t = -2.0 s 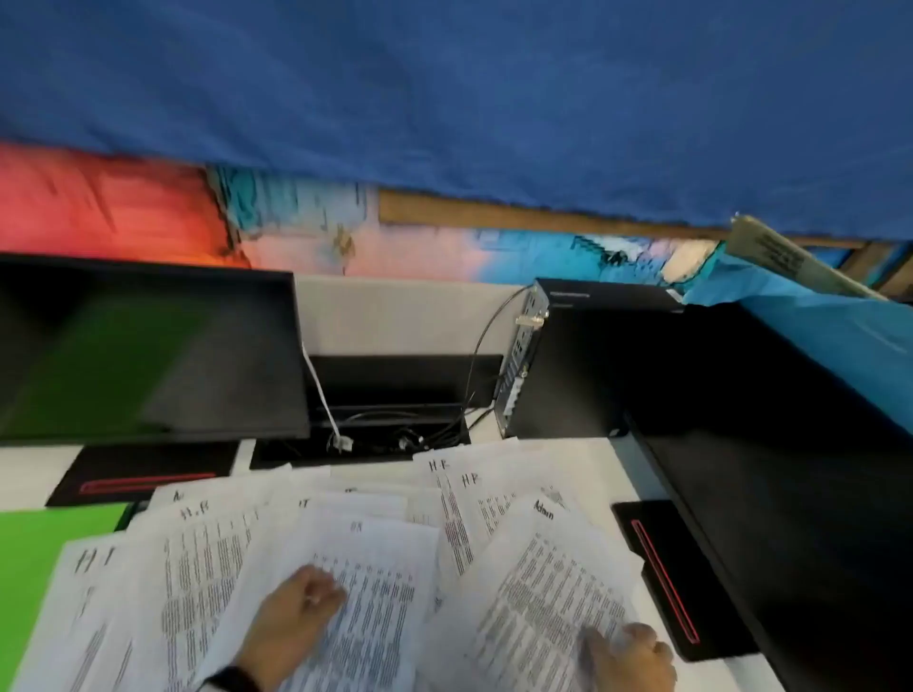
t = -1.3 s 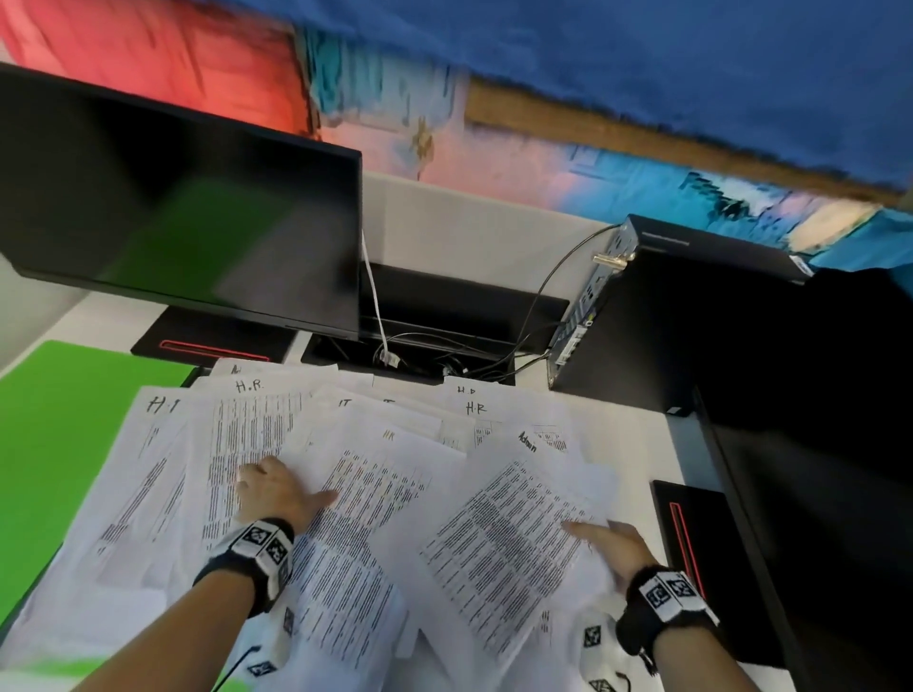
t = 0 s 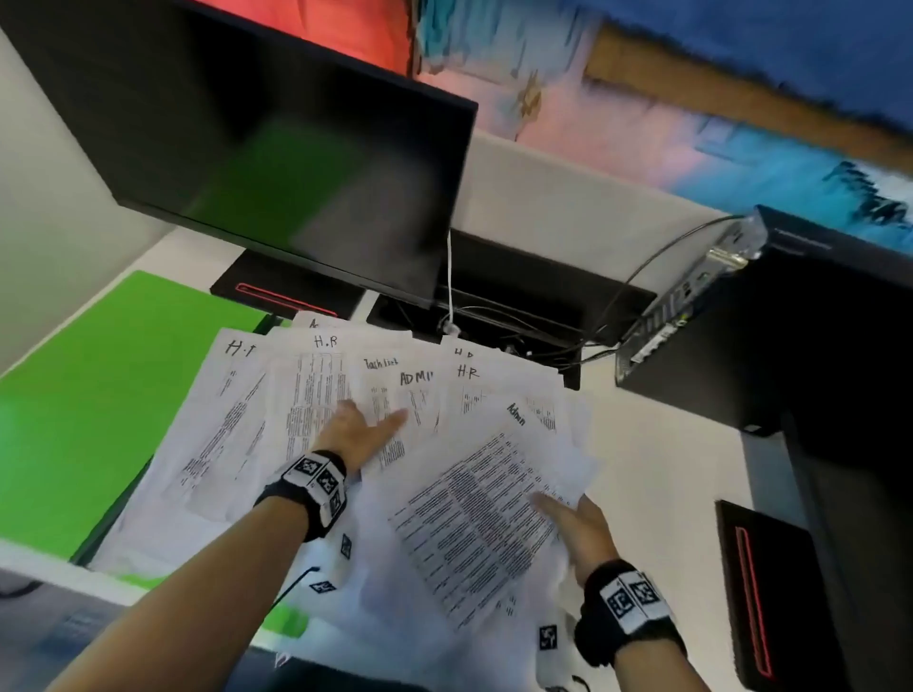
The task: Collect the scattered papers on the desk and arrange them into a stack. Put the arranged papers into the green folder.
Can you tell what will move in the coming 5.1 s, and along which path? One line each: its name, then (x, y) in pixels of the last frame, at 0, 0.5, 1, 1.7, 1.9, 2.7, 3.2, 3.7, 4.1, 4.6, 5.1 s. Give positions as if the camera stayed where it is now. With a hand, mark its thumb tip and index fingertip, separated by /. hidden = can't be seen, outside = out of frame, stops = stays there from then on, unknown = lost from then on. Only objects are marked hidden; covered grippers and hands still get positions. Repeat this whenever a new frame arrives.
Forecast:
stack of printed papers: (456, 507) (502, 462) (585, 311) (521, 387) (514, 374) (537, 339) (499, 369) (483, 386) (488, 374) (484, 380) (434, 349)
left hand: (406, 410)/(353, 406) (434, 438)/(433, 413) (506, 352)/(491, 291) (485, 339)/(462, 291) (467, 313)/(460, 294) (426, 316)/(418, 276) (415, 355)/(402, 331) (381, 308)/(388, 306) (386, 303)/(397, 309) (393, 353)/(391, 341) (342, 256)/(342, 231)
right hand: (529, 489)/(564, 487) (555, 491)/(561, 498) (621, 397)/(641, 364) (568, 400)/(583, 362) (531, 428)/(559, 395) (646, 384)/(659, 357) (569, 426)/(588, 403) (591, 404)/(611, 358) (577, 414)/(584, 388) (553, 426)/(577, 398) (515, 337)/(504, 321)

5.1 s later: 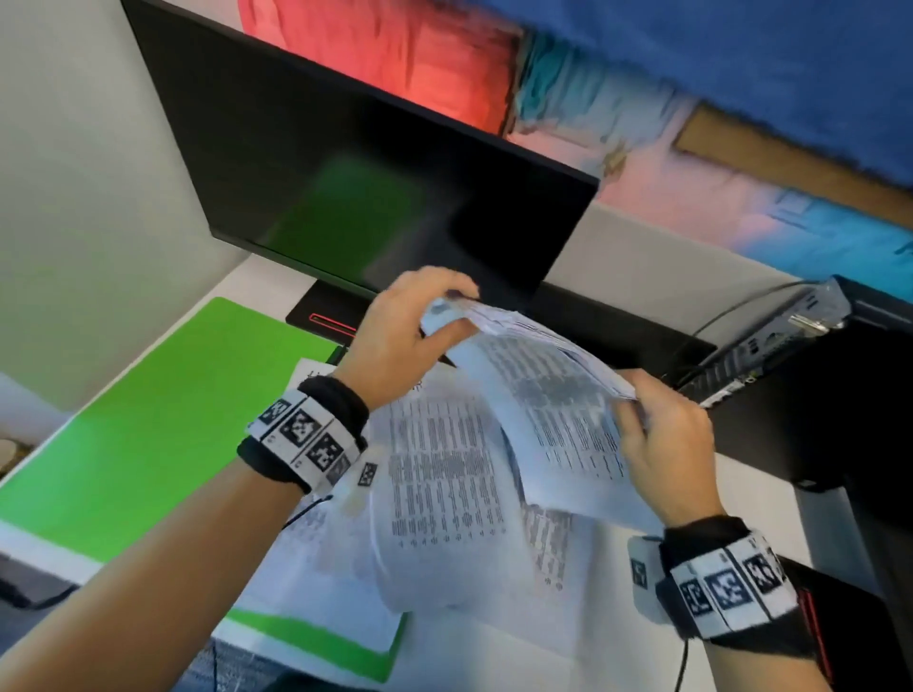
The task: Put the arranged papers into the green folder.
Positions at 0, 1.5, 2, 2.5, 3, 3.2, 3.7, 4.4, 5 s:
stack of printed papers: (549, 407) (419, 502) (452, 482) (424, 473) (441, 366) (462, 360) (443, 360) (436, 405) (444, 410)
left hand: (474, 317)/(471, 293) (351, 444)/(322, 425) (378, 448)/(370, 437) (377, 452)/(386, 427) (388, 352)/(390, 303) (401, 313)/(402, 306) (285, 337)/(313, 317) (348, 348)/(344, 344) (376, 353)/(342, 309)
right hand: (622, 398)/(610, 381) (575, 504)/(594, 509) (510, 500)/(539, 504) (469, 501)/(469, 482) (473, 389)/(493, 360) (474, 409)/(520, 387) (549, 406)/(551, 383) (518, 462)/(559, 422) (523, 466)/(542, 422)

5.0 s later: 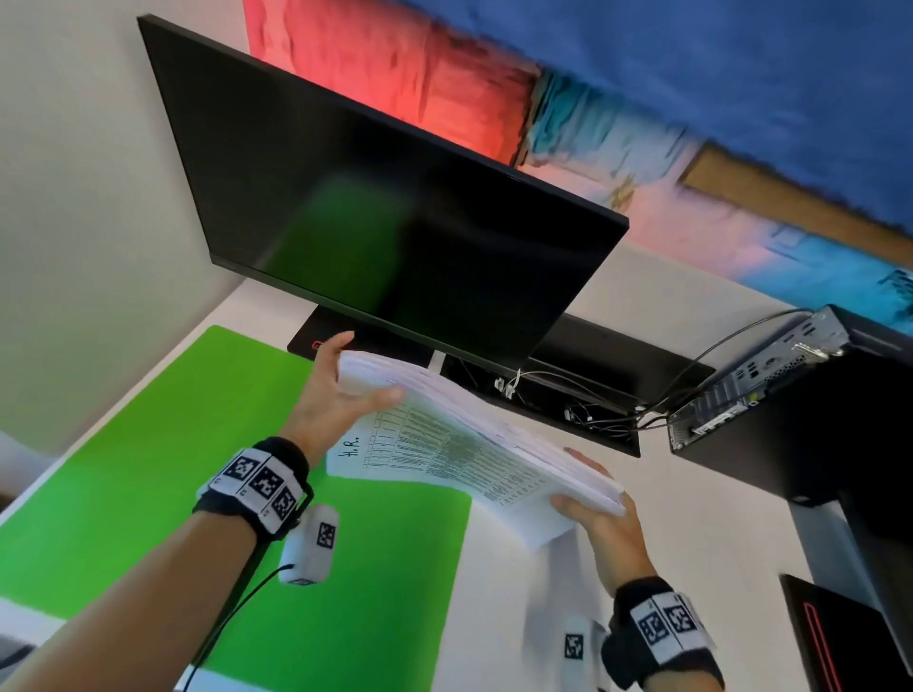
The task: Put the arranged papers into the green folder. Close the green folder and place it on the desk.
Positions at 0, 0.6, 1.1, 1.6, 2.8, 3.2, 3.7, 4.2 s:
stack of printed papers: (471, 445) (472, 446) (473, 425) (491, 392) (421, 516) (363, 531) (373, 536) (424, 605)
green folder: (242, 442) (242, 442) (242, 442) (242, 442) (229, 533) (227, 514) (187, 515) (215, 549)
left hand: (404, 389)/(360, 341) (393, 429)/(379, 392) (394, 399)/(386, 387) (472, 350)/(426, 337) (268, 478)/(245, 479) (122, 509)/(22, 475) (103, 479)/(50, 457) (304, 510)/(309, 512)
right hand: (552, 501)/(567, 454) (546, 492)/(556, 459) (525, 470)/(543, 446) (527, 398)/(525, 376) (458, 555)/(455, 539) (391, 562)/(396, 553) (441, 543)/(452, 575) (467, 566)/(444, 596)

